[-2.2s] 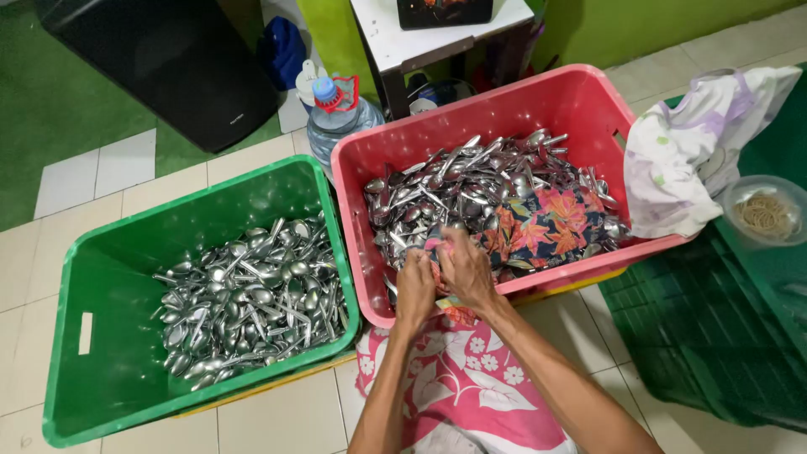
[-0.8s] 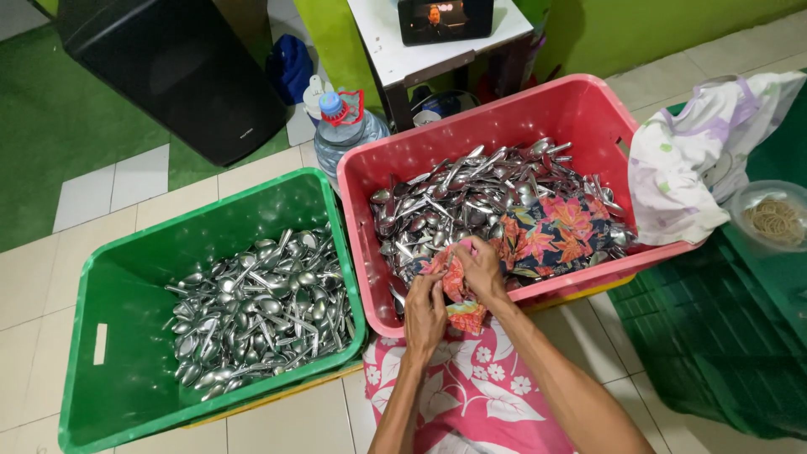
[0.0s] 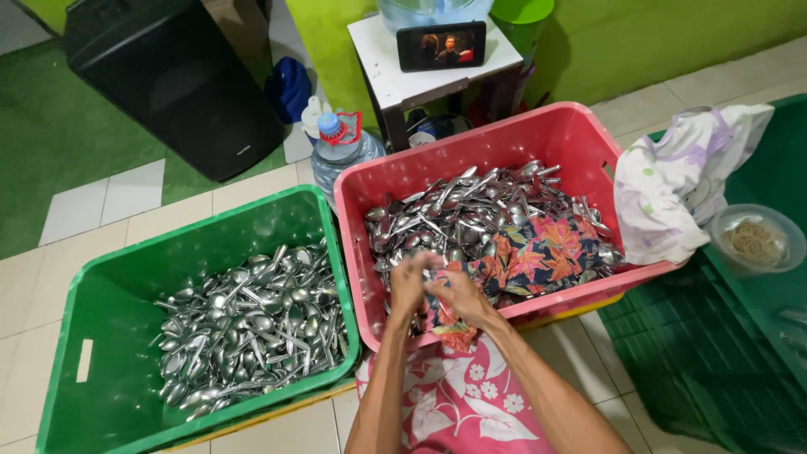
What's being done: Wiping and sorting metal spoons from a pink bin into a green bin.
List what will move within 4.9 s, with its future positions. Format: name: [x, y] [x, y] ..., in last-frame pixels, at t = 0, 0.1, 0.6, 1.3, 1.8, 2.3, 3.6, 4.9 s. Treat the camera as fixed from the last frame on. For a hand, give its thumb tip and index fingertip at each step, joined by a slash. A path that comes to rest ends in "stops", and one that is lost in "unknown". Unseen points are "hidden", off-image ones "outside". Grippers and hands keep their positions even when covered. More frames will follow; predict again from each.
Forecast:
dark floral cloth: [523, 265] [519, 263] [518, 260] [519, 259] [508, 256] [505, 257] [523, 256] [513, 253]
metal spoons: [426, 271] [416, 272] [396, 259] hidden hidden hidden hidden hidden
left hand: [425, 252]/[432, 259] [402, 247]/[411, 246] [376, 238]/[386, 230] [372, 271]/[364, 258] [388, 265]/[388, 262] [387, 266]/[387, 269] [405, 240]/[407, 251] [411, 269]/[424, 260]
right hand: [422, 286]/[429, 295] [417, 304]/[431, 312] [426, 293]/[431, 287] [426, 287]/[433, 283] [428, 284]/[432, 274] [428, 284]/[433, 279] [423, 268]/[420, 262] [438, 230]/[435, 224]

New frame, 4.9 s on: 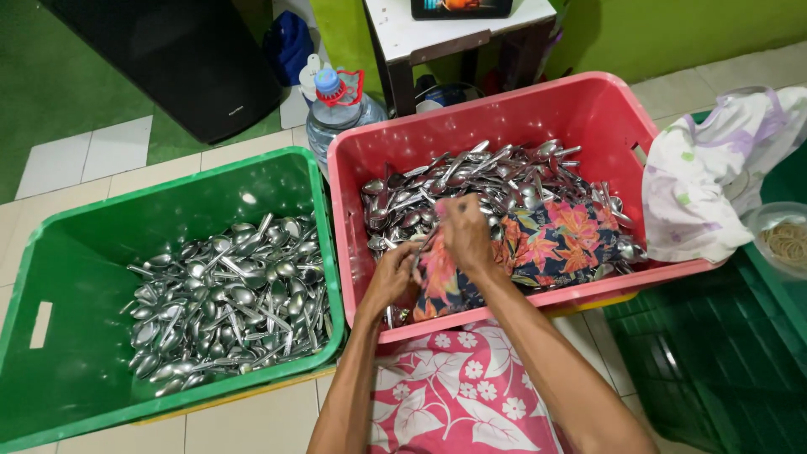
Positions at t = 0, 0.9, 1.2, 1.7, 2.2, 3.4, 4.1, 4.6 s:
metal spoons: [425, 246] [389, 245] [388, 242] [422, 201] [385, 224] [412, 241] [443, 221] [411, 260]
left hand: [411, 257]/[426, 248] [387, 229]/[388, 231] [370, 228]/[373, 226] [435, 250]/[433, 267] [400, 232]/[420, 230] [407, 241]/[421, 244] [435, 251]/[440, 242] [397, 233]/[407, 229]
right hand: [444, 216]/[440, 209] [405, 260]/[423, 264] [409, 266]/[430, 271] [424, 225]/[441, 235] [403, 257]/[418, 251] [414, 232]/[414, 218] [433, 230]/[442, 243] [401, 267]/[426, 284]

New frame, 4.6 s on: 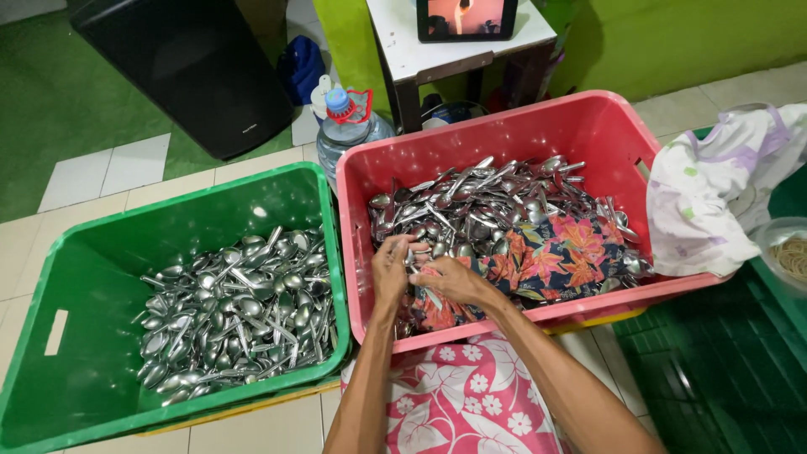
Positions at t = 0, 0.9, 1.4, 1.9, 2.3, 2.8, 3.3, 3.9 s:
dark floral cloth: [530, 262] [516, 248] [566, 194] [544, 221] [527, 241] [528, 244] [530, 247] [531, 254]
metal spoons: hidden hidden hidden hidden hidden [426, 253] [417, 251] [395, 242]
left hand: [401, 241]/[411, 236] [335, 234]/[333, 219] [429, 296]/[422, 293] [421, 267]/[414, 261] [398, 248]/[398, 245] [417, 252]/[423, 249] [393, 246]/[398, 242] [412, 245]/[413, 254]
right hand: [405, 273]/[429, 290] [545, 220]/[548, 211] [631, 183]/[609, 164] [531, 214]/[533, 230] [446, 258]/[447, 254] [441, 249]/[453, 240] [446, 265]/[458, 258] [446, 251]/[450, 245]

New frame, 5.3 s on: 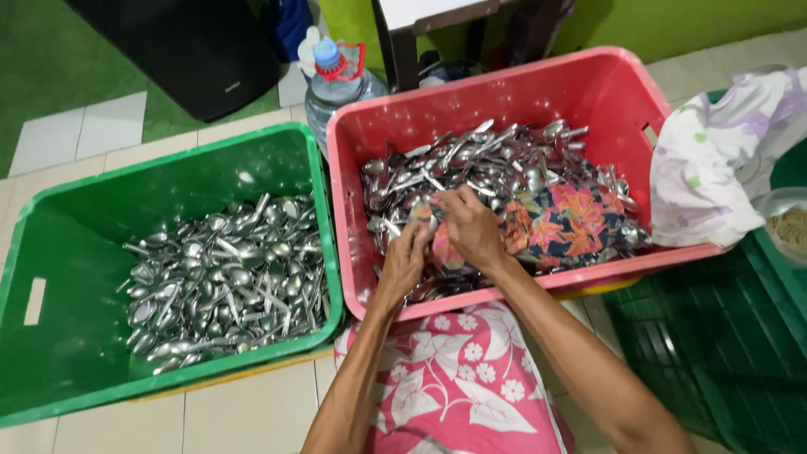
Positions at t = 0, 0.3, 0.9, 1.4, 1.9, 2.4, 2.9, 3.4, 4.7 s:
metal spoons: [429, 214] [436, 220] [443, 232] [427, 226] [435, 223] [435, 230] [433, 231] [445, 236] [259, 231]
left hand: [425, 230]/[433, 238] [435, 235]/[440, 236] [433, 220]/[427, 220] [423, 196]/[438, 204] [420, 221]/[427, 221] [425, 233]/[430, 230] [420, 219]/[434, 231] [437, 247]/[443, 257] [382, 244]/[384, 252]
right hand: [450, 210]/[433, 196] [444, 214]/[436, 206] [441, 225]/[451, 233] [434, 243]/[437, 253] [463, 209]/[468, 221] [451, 216]/[454, 211] [472, 203]/[479, 203] [455, 206]/[458, 198] [493, 187]/[497, 185]

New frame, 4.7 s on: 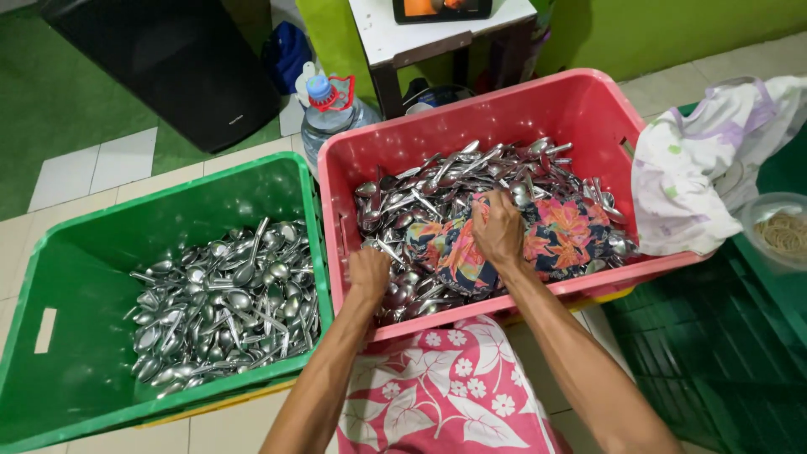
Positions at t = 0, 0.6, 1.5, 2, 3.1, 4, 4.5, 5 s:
metal spoons: hidden [407, 235] [414, 237] [406, 241] hidden [414, 248] [426, 240] [437, 231]
left hand: [374, 264]/[376, 271] [381, 247]/[383, 249] [390, 248]/[394, 251] [387, 239]/[392, 242] [426, 269]/[432, 283] [400, 251]/[417, 258] [432, 264]/[441, 268] [415, 253]/[421, 244]
right hand: [475, 206]/[480, 203] [454, 213]/[464, 203] [461, 214]/[469, 210] [432, 244]/[434, 251] [427, 248]/[427, 242] [473, 214]/[478, 215] [429, 231]/[429, 231] [456, 200]/[453, 212]

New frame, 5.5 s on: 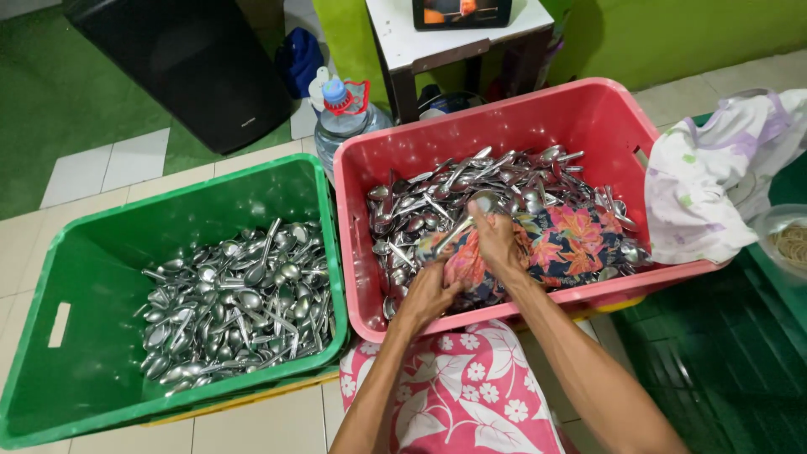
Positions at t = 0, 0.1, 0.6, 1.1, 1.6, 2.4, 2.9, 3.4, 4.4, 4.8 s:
dark floral cloth: [536, 250] [538, 250] [546, 248] [538, 248] [539, 250] [536, 252] [537, 248] [522, 250] [570, 197] [535, 224]
metal spoons: [462, 224] [463, 222] [426, 251] [410, 229] [419, 256] [417, 249] [410, 244] [376, 253] hidden hidden
left hand: [466, 291]/[457, 266] [459, 291]/[453, 288] [420, 241]/[433, 260] [406, 248]/[408, 241] [432, 263]/[442, 257] [393, 235]/[383, 232] [401, 233]/[414, 218] [357, 215]/[378, 209] [422, 308]/[419, 292] [417, 295]/[415, 293]
right hand: [472, 207]/[480, 238] [468, 208]/[475, 239] [440, 249]/[438, 241] [466, 232]/[485, 203] [424, 242]/[435, 248] [438, 260]/[446, 259] [411, 260]/[407, 254] [501, 214]/[487, 219] [635, 157]/[596, 142] [568, 185]/[554, 193]

